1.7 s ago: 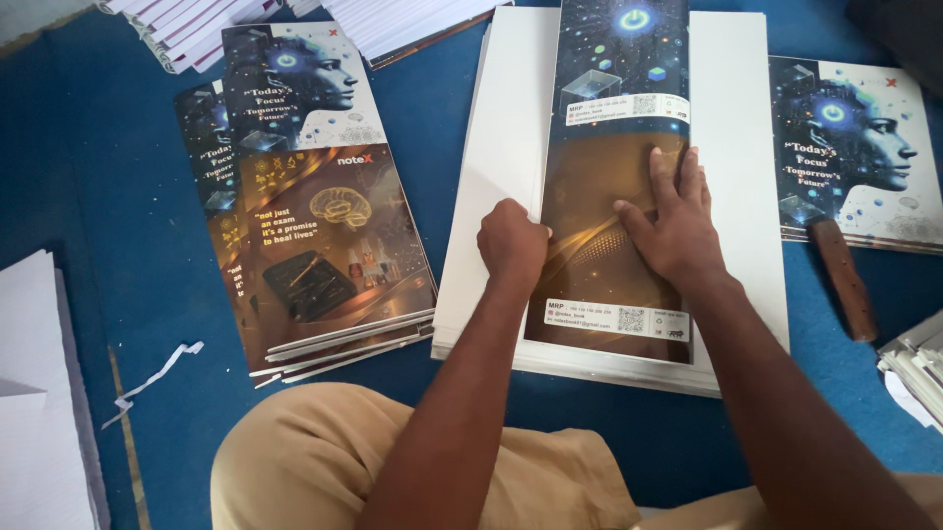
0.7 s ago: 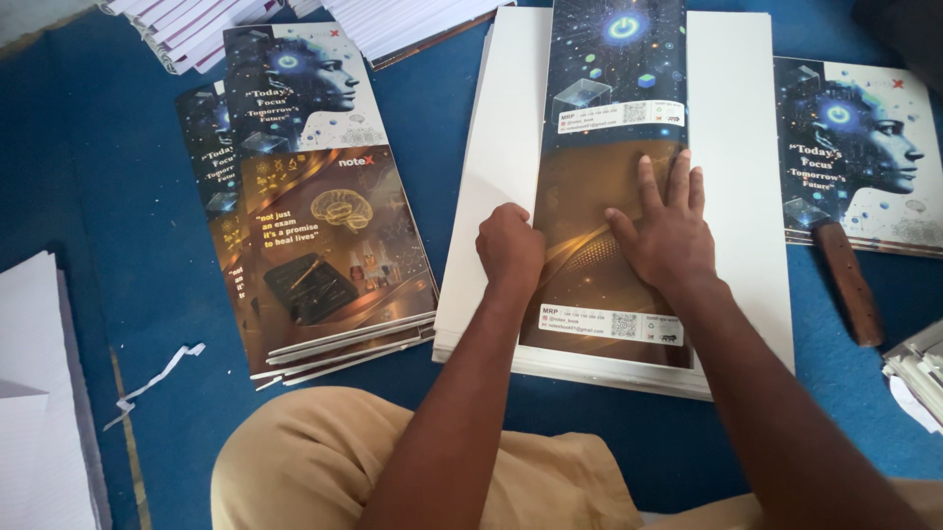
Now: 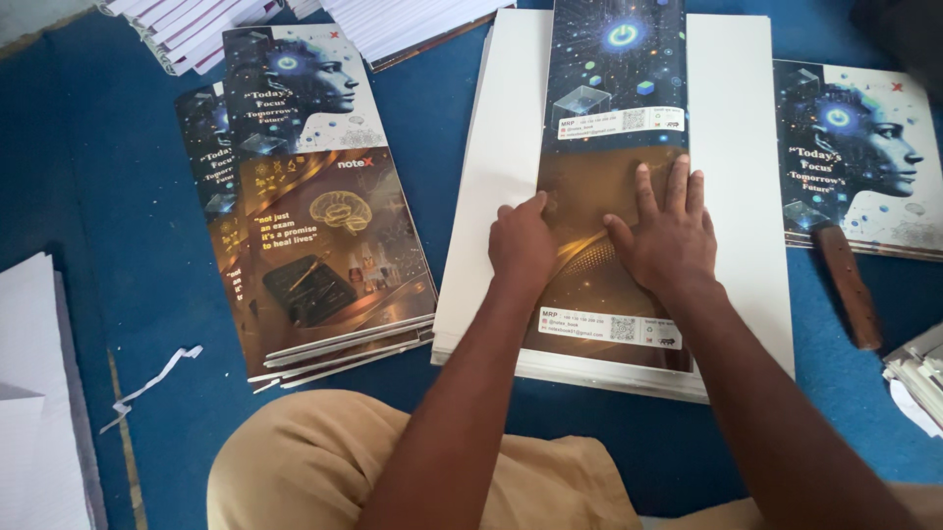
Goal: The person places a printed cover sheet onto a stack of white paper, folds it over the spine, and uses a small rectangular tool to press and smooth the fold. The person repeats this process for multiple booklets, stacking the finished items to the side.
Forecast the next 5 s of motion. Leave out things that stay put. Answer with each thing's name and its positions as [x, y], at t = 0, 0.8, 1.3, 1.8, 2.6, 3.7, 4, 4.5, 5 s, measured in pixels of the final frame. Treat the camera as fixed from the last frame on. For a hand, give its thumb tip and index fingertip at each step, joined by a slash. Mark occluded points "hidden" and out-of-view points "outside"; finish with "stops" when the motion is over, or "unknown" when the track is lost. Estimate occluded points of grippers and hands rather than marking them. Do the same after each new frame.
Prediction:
left hand: [539, 228]/[541, 197] [603, 224]/[582, 172] [604, 224]/[584, 176] [603, 225]/[582, 173] [587, 241]/[590, 175] [590, 230]/[593, 177] [588, 244]/[589, 178] stops
right hand: [607, 217]/[645, 162] [603, 221]/[636, 171] [604, 224]/[637, 178] [609, 230]/[636, 181] [627, 240]/[633, 183] [607, 238]/[632, 183] [648, 228]/[649, 199] [793, 224]/[792, 216] [815, 294]/[845, 277]

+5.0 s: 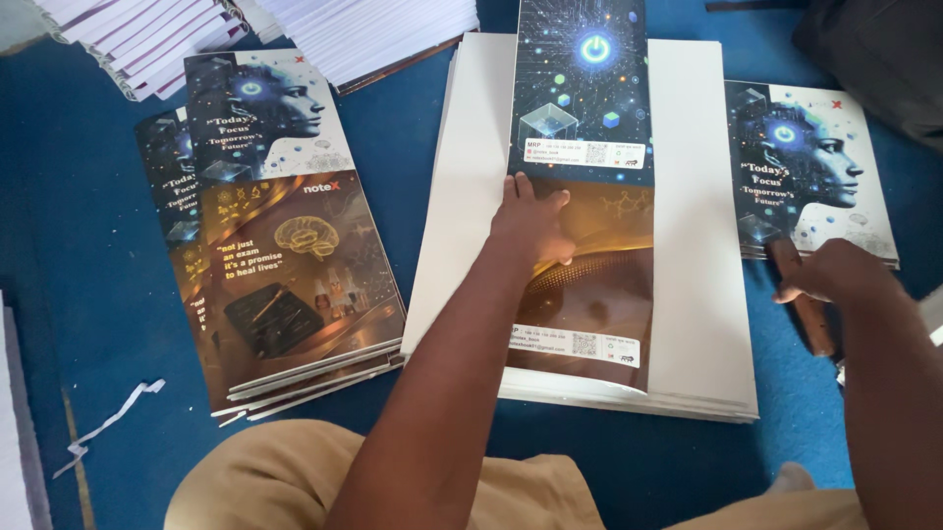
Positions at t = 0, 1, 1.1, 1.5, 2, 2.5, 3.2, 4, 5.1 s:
brown rectangular wooden tool: [803, 297] [723, 211] [697, 214] [646, 231] [641, 235] [645, 213] [649, 178] [642, 133] [634, 93]
left hand: [562, 264]/[564, 191] [579, 237]/[562, 192] [579, 232]/[561, 193] [579, 231]/[559, 179] [584, 236]/[556, 183] stops
right hand: [779, 303]/[807, 286] [719, 224]/[712, 201] [685, 224]/[677, 200] [650, 247]/[632, 224] [649, 253]/[621, 235] [649, 236]/[626, 218] [654, 200]/[635, 186] [650, 166]/[634, 148] [655, 121]/[636, 108]

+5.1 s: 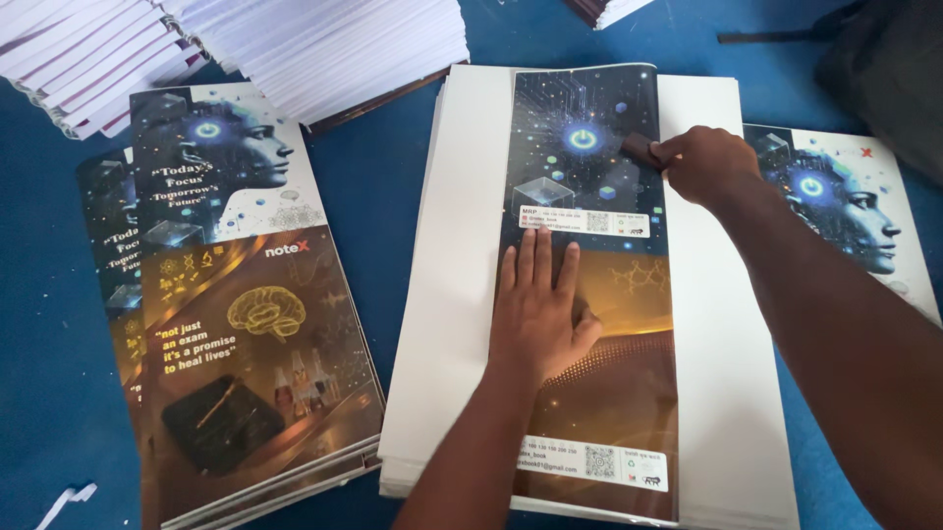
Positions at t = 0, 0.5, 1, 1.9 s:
brown rectangular wooden tool: [657, 156] [649, 134] [641, 119] [639, 108]
left hand: [591, 319]/[569, 241] [586, 317]/[562, 239] [581, 315]/[558, 242] [568, 307]/[553, 243]
right hand: [675, 169]/[652, 151] [665, 145]/[647, 129] [656, 132]/[641, 115] [657, 117]/[642, 101]

